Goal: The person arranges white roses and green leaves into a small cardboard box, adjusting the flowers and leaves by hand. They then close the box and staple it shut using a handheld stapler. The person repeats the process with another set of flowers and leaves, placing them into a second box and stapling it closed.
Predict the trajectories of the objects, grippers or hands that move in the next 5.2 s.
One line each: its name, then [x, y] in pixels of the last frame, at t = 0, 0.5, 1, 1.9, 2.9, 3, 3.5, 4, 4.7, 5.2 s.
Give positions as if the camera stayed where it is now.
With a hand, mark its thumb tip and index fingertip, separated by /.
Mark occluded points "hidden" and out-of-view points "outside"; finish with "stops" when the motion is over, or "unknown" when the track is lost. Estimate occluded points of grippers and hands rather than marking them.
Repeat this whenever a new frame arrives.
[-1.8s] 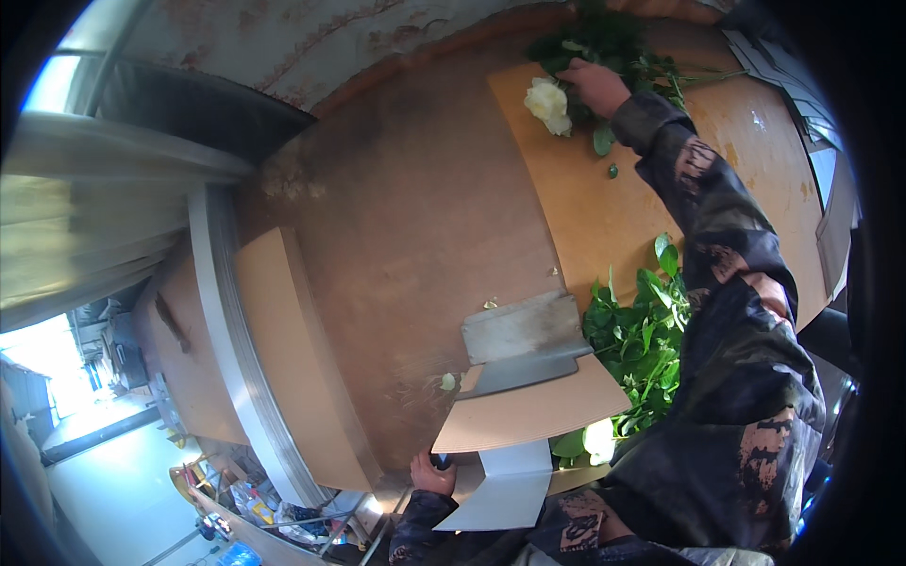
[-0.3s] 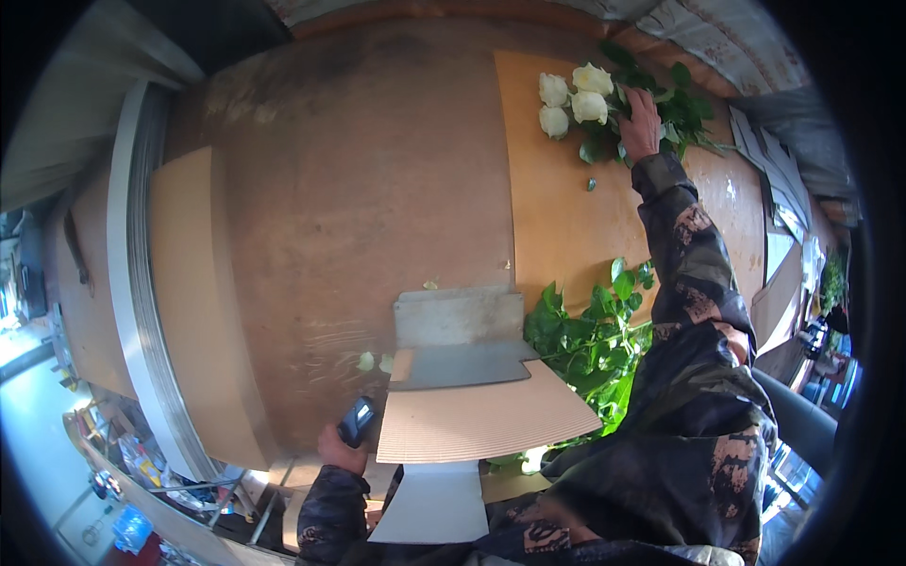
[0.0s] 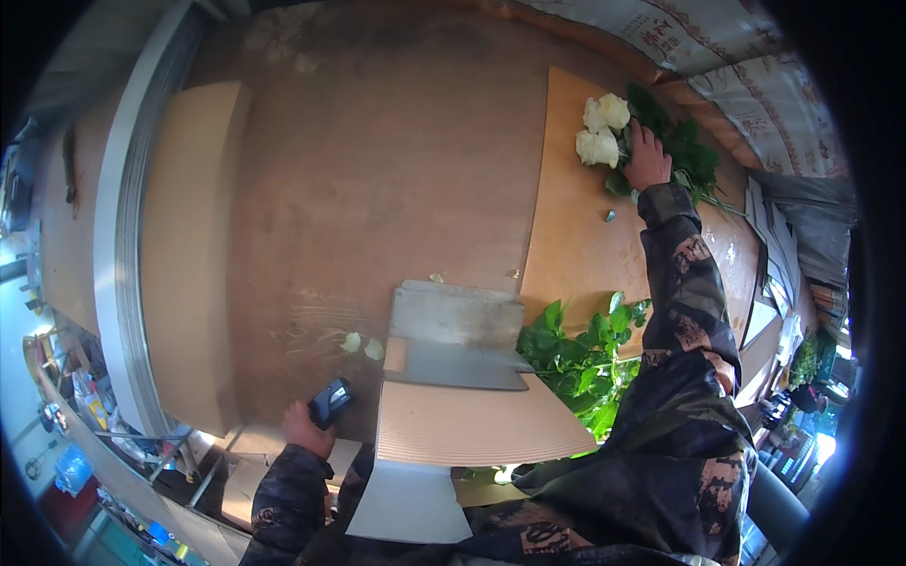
small bunch of white roses: [637, 139] [640, 139] [644, 128] [603, 97] [561, 96] [564, 102] [564, 102] [564, 102] [564, 102] hidden
black handheld stapler: [330, 403] [331, 404] [318, 408] [309, 398] [307, 387] [305, 383] [298, 326] [269, 340] hidden hidden
left hand: [330, 424]/[310, 402] [332, 427]/[312, 403] [320, 428]/[301, 406] [323, 417]/[299, 401] [315, 409]/[291, 388] [314, 403]/[290, 381] [300, 346]/[273, 328] [272, 365]/[252, 339] [470, 427]/[468, 414] [589, 437]/[587, 430]
right hand: [633, 159]/[632, 120] [638, 147]/[633, 123] [642, 135]/[640, 118] [598, 94]/[596, 74] [592, 139]/[588, 95] [633, 188]/[628, 147] [587, 491]/[607, 481] [437, 499]/[446, 492] [539, 496]/[536, 492] [590, 509]/[593, 505]

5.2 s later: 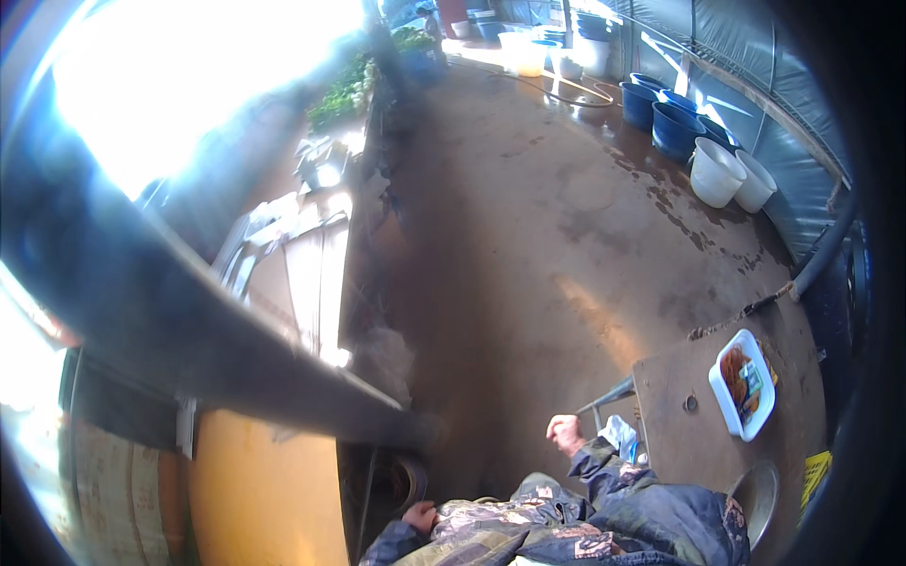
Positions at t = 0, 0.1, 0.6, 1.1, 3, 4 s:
left hand: [438, 513]/[436, 507] [453, 453]/[451, 447] [436, 362]/[437, 366] [414, 256]/[417, 260] [353, 95]/[353, 95] [324, 98]/[326, 97]
right hand: [558, 433]/[548, 435] [572, 399]/[563, 400] [559, 267]/[550, 264] [543, 228]/[538, 232] [425, 110]/[424, 111] [412, 106]/[413, 109]

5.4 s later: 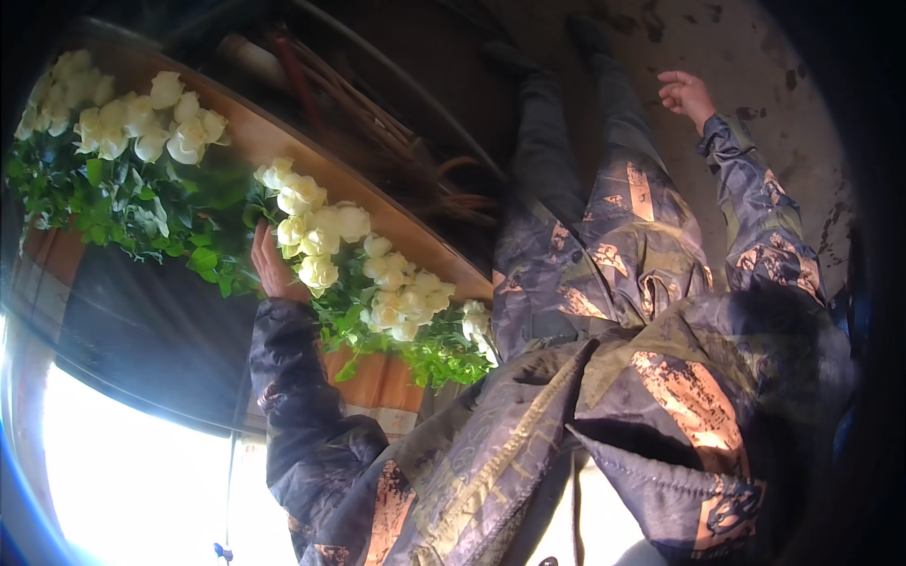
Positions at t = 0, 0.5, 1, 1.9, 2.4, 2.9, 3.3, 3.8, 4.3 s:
bunch of five white roses with leaves: [304, 238] [297, 253] [239, 310] [236, 417] [308, 522] outside [546, 551] [650, 493] [672, 476]
left hand: [306, 249]/[277, 227] [288, 250]/[270, 239] [213, 299]/[207, 268] [213, 413]/[191, 385] [296, 500]/[275, 492] [431, 555]/[407, 543] [541, 539]/[522, 528] [642, 494]/[631, 483] [665, 453]/[653, 443]
right hand: [667, 88]/[656, 73] [661, 89]/[651, 75] [674, 84]/[665, 67] [234, 403]/[210, 393] [311, 524]/[286, 530] [429, 560]/outside [545, 539]/[535, 545] [621, 520]/[612, 526] [656, 501]/[644, 505]

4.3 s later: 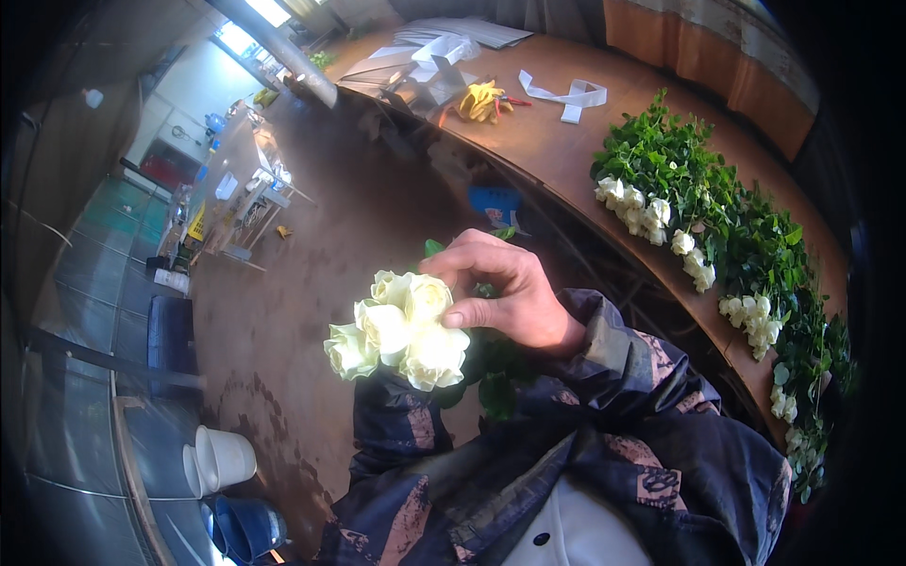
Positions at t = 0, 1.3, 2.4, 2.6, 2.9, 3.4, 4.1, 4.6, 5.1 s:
bunch of five white roses with leaves: [405, 328] [447, 334] [438, 338] [438, 340] [439, 343] [437, 347] [421, 343] [430, 332] [432, 331]
left hand: [405, 295]/[418, 273] [442, 310]/[450, 299] [445, 328]/[434, 306] [443, 329]/[435, 307] [443, 335]/[433, 314] [433, 334]/[434, 318] [441, 336]/[435, 315] [451, 335]/[438, 307] [456, 335]/[443, 306]
right hand: [443, 324]/[425, 271] [506, 308]/[501, 295] [493, 307]/[483, 296] [494, 309]/[486, 298] [495, 317]/[487, 305] [499, 317]/[494, 311] [508, 322]/[512, 305] [486, 316]/[477, 302] [482, 311]/[476, 303]

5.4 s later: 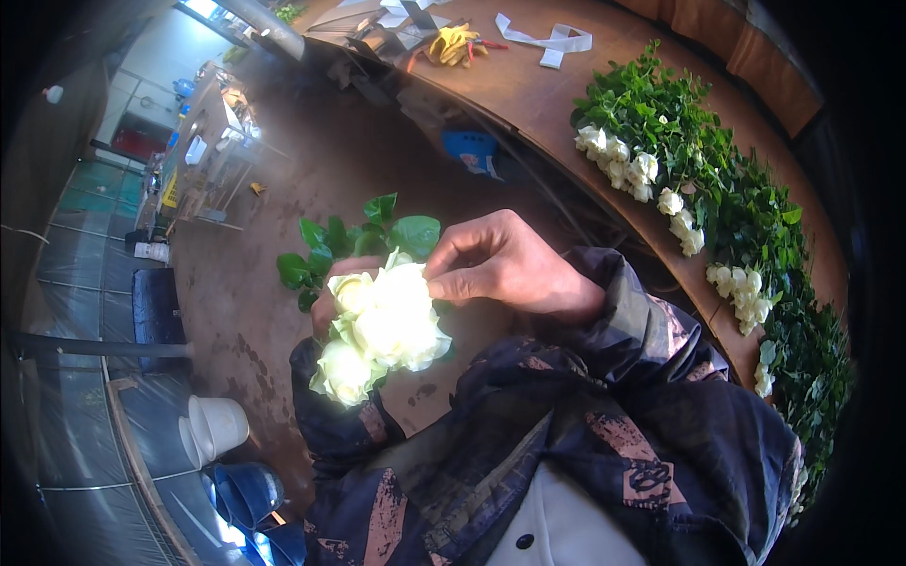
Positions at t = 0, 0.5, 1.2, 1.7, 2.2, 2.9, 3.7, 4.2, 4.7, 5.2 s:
bunch of five white roses with leaves: [378, 310] [373, 320] [364, 341] [373, 338] [404, 325] [336, 261] [260, 163] [219, 116] [189, 89] [184, 74]
left hand: [392, 302]/[383, 273] [394, 317]/[382, 289] [381, 316]/[373, 285] [386, 312]/[381, 280] [406, 299]/[405, 272] [326, 252]/[332, 231] [270, 162]/[271, 155] [235, 120]/[235, 118] [196, 84]/[191, 83] [185, 69]/[184, 68]
right hand: [432, 292]/[425, 284] [437, 325]/[435, 321] [426, 297]/[414, 292] [426, 338]/[404, 280] [454, 282]/[434, 259] [383, 190]/[366, 175] [267, 180]/[254, 156] [208, 114]/[199, 113] [184, 90]/[184, 87] [191, 73]/[185, 63]

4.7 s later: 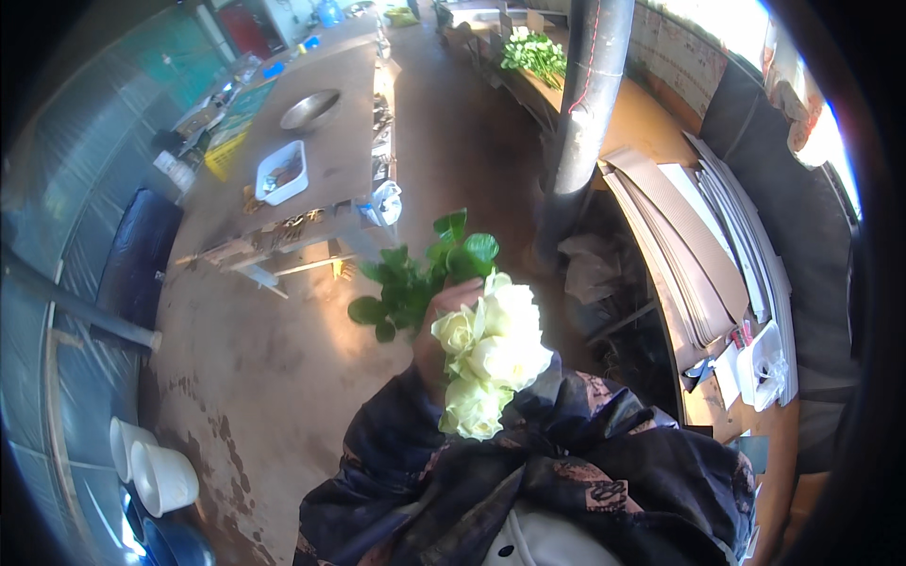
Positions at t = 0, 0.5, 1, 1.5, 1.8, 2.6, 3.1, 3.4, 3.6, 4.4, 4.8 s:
bunch of five white roses with leaves: [474, 340] [409, 105] [443, 30] [545, 26] [536, 22] [498, 33] [497, 40] stops
left hand: [499, 332]/[485, 303] [422, 97]/[414, 85] [453, 46]/[448, 38] [477, 23]/[477, 21] [466, 11]/[465, 9] [478, 37]/[487, 42] [481, 44]/[487, 46] [478, 46]/[484, 48] [480, 46]/[486, 48] [478, 46]/[491, 48] [479, 45]/[494, 49]
right hand: [463, 343]/[456, 297] [419, 112]/[421, 72] [462, 31]/[459, 11] [546, 34]/[550, 26] [543, 28]/[546, 21] [500, 31]/[510, 30] [488, 35]/[492, 34] [483, 45]/[485, 48] [491, 38]/[495, 38] [490, 44]/[493, 44] [493, 47]/[496, 48]

